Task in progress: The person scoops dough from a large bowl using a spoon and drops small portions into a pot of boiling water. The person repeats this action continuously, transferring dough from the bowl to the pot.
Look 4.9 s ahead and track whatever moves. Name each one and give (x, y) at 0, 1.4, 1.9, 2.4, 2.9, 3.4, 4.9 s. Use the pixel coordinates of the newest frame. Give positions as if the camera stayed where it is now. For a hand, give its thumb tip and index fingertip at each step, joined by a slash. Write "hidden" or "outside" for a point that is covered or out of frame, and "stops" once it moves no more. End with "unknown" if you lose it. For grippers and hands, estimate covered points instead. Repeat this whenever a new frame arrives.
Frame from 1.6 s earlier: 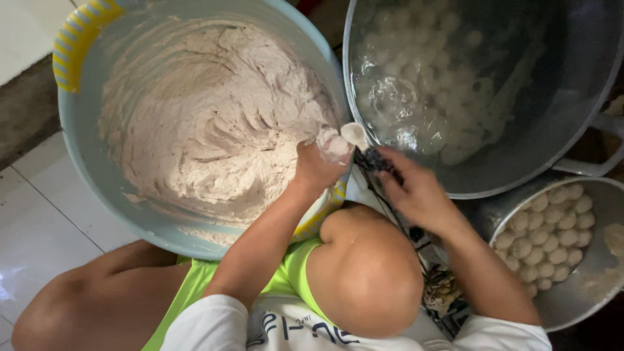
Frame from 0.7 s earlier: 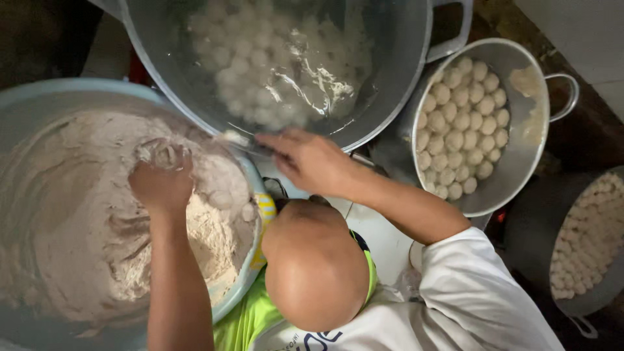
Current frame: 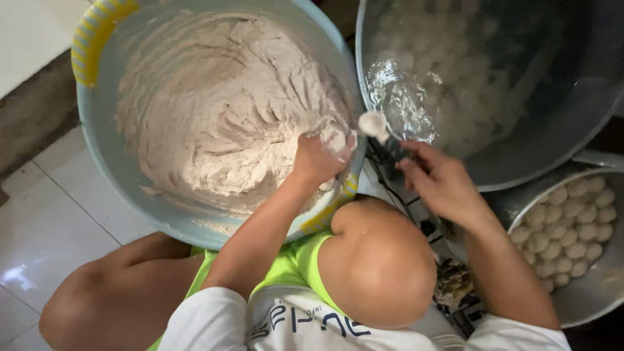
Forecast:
white spoon with dark patterned handle: (389, 144) (379, 152) (409, 131) (385, 155) (383, 148) (491, 114) (256, 246)
left hand: (352, 141)/(345, 137) (360, 147)/(354, 141) (361, 145)/(337, 151) (363, 147)/(356, 143) (339, 128)/(317, 134) (304, 25)/(287, 45) (278, 201)/(265, 198)
right hand: (405, 164)/(403, 145) (393, 172)/(390, 143) (418, 156)/(413, 126) (403, 171)/(397, 145) (401, 164)/(394, 138) (487, 142)/(496, 118) (322, 282)/(299, 219)

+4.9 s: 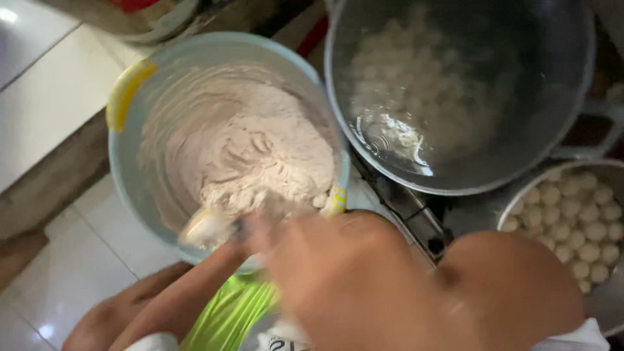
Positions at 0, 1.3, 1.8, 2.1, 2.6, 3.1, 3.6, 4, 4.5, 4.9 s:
white spoon with dark patterned handle: (230, 228) (371, 169) (387, 164) (414, 130) (392, 162) (385, 170) (397, 165) (369, 181) (423, 134) (377, 174)
left hand: (284, 228)/(271, 226) (353, 167)/(344, 160) (334, 178)/(317, 179) (343, 165)/(330, 168) (353, 162)/(343, 164) (348, 167)/(331, 170) (351, 163)/(344, 162) (357, 173)/(347, 169) (347, 162)/(340, 159) (356, 166)/(348, 164)
right hand: (294, 263)/(269, 205) (389, 186)/(381, 164) (404, 177)/(393, 157) (426, 153)/(424, 128) (409, 175)/(406, 159) (403, 185)/(394, 166) (413, 179)/(408, 160) (384, 196)/(373, 176) (434, 154)/(431, 129) (393, 189)/(387, 164)

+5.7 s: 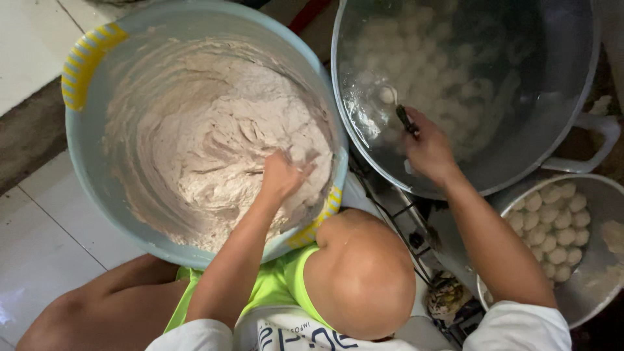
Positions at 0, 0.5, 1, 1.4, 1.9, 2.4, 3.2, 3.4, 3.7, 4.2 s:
white spoon with dark patterned handle: (401, 112) (420, 99) (357, 170) (400, 128) (366, 163) (385, 143) (358, 173) (356, 171) (386, 129) (406, 97)
left hand: (318, 162)/(297, 155) (336, 143)/(330, 147) (343, 161)/(335, 154) (336, 151)/(326, 149) (347, 156)/(339, 151) (337, 153)/(320, 162) (347, 162)/(337, 156) (334, 165)/(316, 161) (316, 171)/(285, 177) (338, 145)/(322, 153)
right hand: (403, 130)/(403, 108) (420, 123)/(426, 107) (372, 187)/(368, 166) (406, 151)/(403, 127) (382, 182)/(379, 157) (398, 162)/(392, 142) (372, 189)/(367, 166) (374, 184)/(363, 167) (399, 146)/(391, 129) (413, 120)/(420, 102)

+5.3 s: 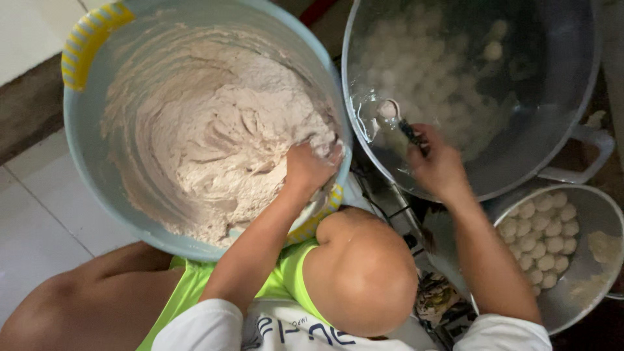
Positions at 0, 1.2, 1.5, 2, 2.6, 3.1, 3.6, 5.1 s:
white spoon with dark patterned handle: (406, 128) (413, 128) (380, 157) (360, 163) (399, 98) (366, 160) (381, 159) (420, 148)
left hand: (340, 146)/(327, 149) (337, 149)/(323, 154) (344, 153)/(334, 155) (326, 145)/(311, 137) (338, 150)/(322, 149) (347, 154)/(340, 143) (339, 150)/(318, 155) (342, 152)/(335, 150)
right hand: (413, 147)/(416, 126) (418, 149)/(423, 122) (394, 175)/(392, 152) (377, 176)/(367, 157) (406, 122)/(414, 101) (380, 178)/(379, 158) (393, 176)/(388, 153) (419, 172)/(419, 149)

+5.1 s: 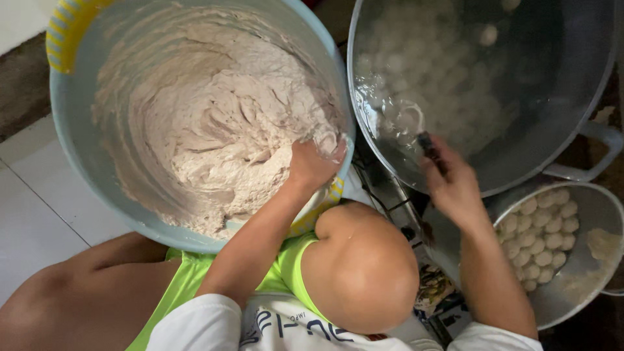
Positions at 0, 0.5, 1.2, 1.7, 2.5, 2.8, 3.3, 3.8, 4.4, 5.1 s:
white spoon with dark patterned handle: (424, 139) (364, 162) (417, 126) (418, 137) (387, 163) (420, 150) (365, 170) (413, 155) (365, 168) (416, 132)
left hand: (344, 142)/(337, 139) (346, 154)/(335, 149) (311, 121)/(282, 113) (344, 145)/(338, 141) (340, 149)/(317, 152) (342, 143)/(334, 140) (350, 154)/(345, 148) (341, 146)/(326, 150) (352, 153)/(343, 149) (325, 154)/(309, 136)
right hand: (422, 165)/(423, 140) (374, 179)/(367, 158) (423, 153)/(431, 127) (421, 159)/(422, 144) (401, 181)/(395, 161) (426, 167)/(429, 147) (375, 186)/(372, 161) (420, 173)/(423, 147) (377, 187)/(375, 160) (419, 157)/(426, 131)

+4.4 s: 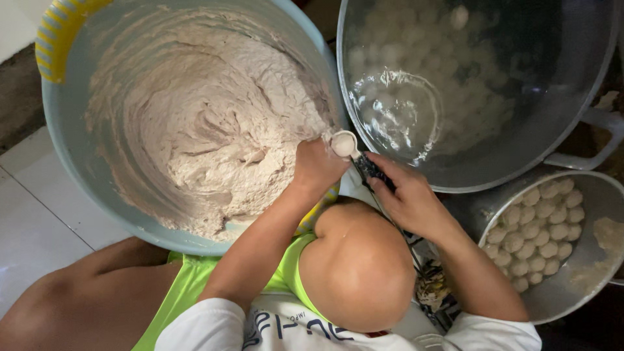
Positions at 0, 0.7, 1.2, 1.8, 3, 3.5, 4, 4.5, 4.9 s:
white spoon with dark patterned handle: (362, 163) (413, 124) (428, 126) (361, 169) (372, 163) (409, 144) (360, 165) (402, 121) (415, 95)
left hand: (349, 148)/(340, 145) (322, 150)/(306, 133) (343, 144)/(333, 141) (342, 150)/(335, 145) (340, 152)/(323, 150) (344, 145)/(336, 146) (343, 152)/(330, 146) (320, 126)/(291, 121) (338, 141)/(326, 140)
right hand: (374, 181)/(372, 154) (417, 149)/(423, 123) (426, 149)/(431, 132) (376, 181)/(368, 161) (387, 180)/(380, 157) (411, 165)/(414, 142) (372, 180)/(362, 160) (406, 135)/(401, 116) (418, 117)/(427, 98)

